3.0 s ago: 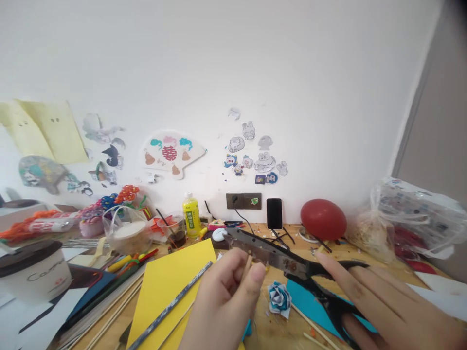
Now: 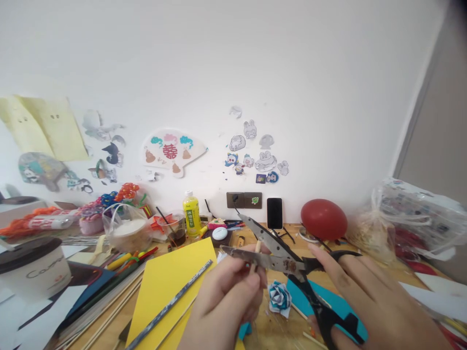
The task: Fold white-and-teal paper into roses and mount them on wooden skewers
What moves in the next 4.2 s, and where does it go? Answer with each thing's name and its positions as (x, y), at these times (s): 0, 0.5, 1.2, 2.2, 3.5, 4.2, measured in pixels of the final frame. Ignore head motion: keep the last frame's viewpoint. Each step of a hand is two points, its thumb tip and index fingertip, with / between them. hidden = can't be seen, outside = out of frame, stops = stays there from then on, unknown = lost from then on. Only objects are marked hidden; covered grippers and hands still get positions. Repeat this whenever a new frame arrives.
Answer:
black-handled scissors: (295, 266) (293, 272) (293, 270) (302, 258) (303, 271) (301, 274)
wooden skewer: (254, 262) (254, 257) (255, 254) (266, 250) (255, 256) (255, 255)
left hand: (265, 265)/(261, 281) (258, 258)/(247, 296) (261, 256)/(249, 291) (265, 258)/(259, 287) (259, 264)/(255, 303) (260, 260)/(252, 299)
right hand: (334, 297)/(314, 248) (334, 303)/(308, 259) (334, 302)/(308, 258) (343, 290)/(322, 243) (345, 304)/(332, 249) (339, 305)/(319, 255)

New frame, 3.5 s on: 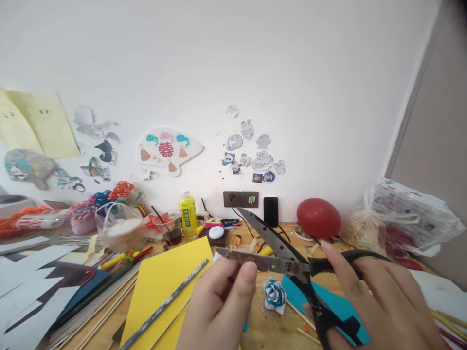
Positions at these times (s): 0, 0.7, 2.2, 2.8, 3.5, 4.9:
black-handled scissors: (298, 268) (296, 271) (290, 263) (291, 267) (293, 268) hidden
left hand: (254, 262)/(250, 301) (255, 258)/(247, 296) (256, 254)/(242, 282) (254, 255)/(229, 286) (254, 261)/(239, 298) (255, 257)/(238, 290)
right hand: (337, 300)/(325, 246) (331, 301)/(313, 252) (327, 293)/(309, 249) (333, 296)/(308, 256) (329, 301)/(311, 253) unknown

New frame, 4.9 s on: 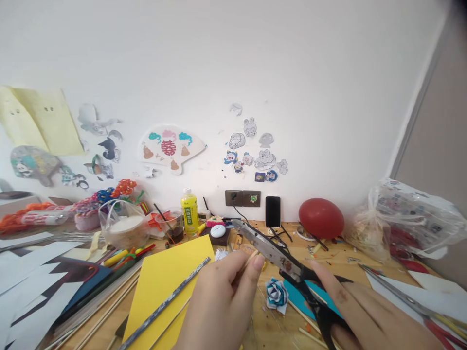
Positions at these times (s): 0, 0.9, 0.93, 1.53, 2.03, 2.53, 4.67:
black-handled scissors: hidden (297, 267) (297, 267) (298, 276) (295, 266) (297, 267) outside
left hand: (259, 256)/(241, 289) (262, 257)/(252, 292) (262, 257)/(250, 293) (257, 261)/(237, 297) (261, 252)/(244, 281) (274, 255)/(251, 293) (285, 312)/(284, 276)

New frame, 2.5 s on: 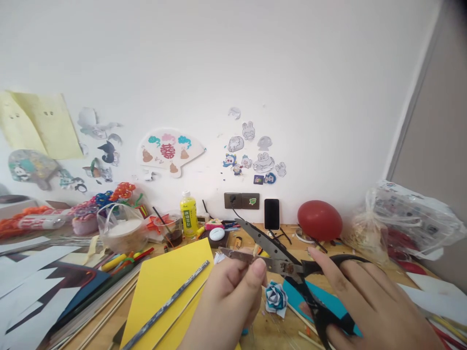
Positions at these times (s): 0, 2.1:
black-handled scissors: (295, 269) outside
left hand: (271, 257)/(249, 296) (285, 315)/(284, 280)
right hand: (335, 300)/(312, 251) (361, 281)/(340, 285)

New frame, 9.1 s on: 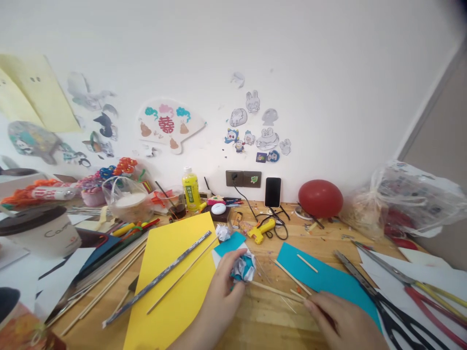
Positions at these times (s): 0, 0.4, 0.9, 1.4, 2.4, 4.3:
wooden skewer: (288, 296) (290, 292) (292, 296) (291, 290) (303, 296) (312, 309)
white-and-teal paper rose: (243, 266) (242, 265) (243, 268) (239, 260) (240, 264) (245, 282)
left hand: (240, 284)/(247, 254) (240, 280)/(246, 253) (238, 281)/(243, 259) (246, 268)/(234, 253) (247, 271)/(238, 256) (247, 296)/(250, 269)
right hand: (308, 300)/(309, 313) (311, 302)/(315, 314) (309, 302)/(313, 321) (319, 310)/(312, 309) (335, 313)/(323, 309) (342, 318)/(324, 324)

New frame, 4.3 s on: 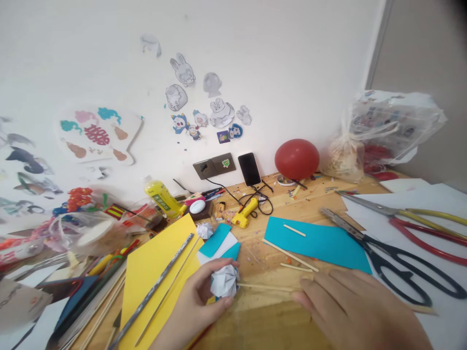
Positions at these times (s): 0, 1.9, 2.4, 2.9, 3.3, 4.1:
wooden skewer: (292, 291) hidden (287, 269) (290, 268) (288, 270) hidden
white-and-teal paper rose: (224, 282) (264, 318) (234, 258) (241, 238) (234, 253) (226, 243)
left hand: (229, 296)/(229, 265) (292, 335)/(260, 294) (257, 250)/(234, 233) (263, 224)/(232, 212) (236, 324)/(242, 194) (252, 272)/(225, 207)

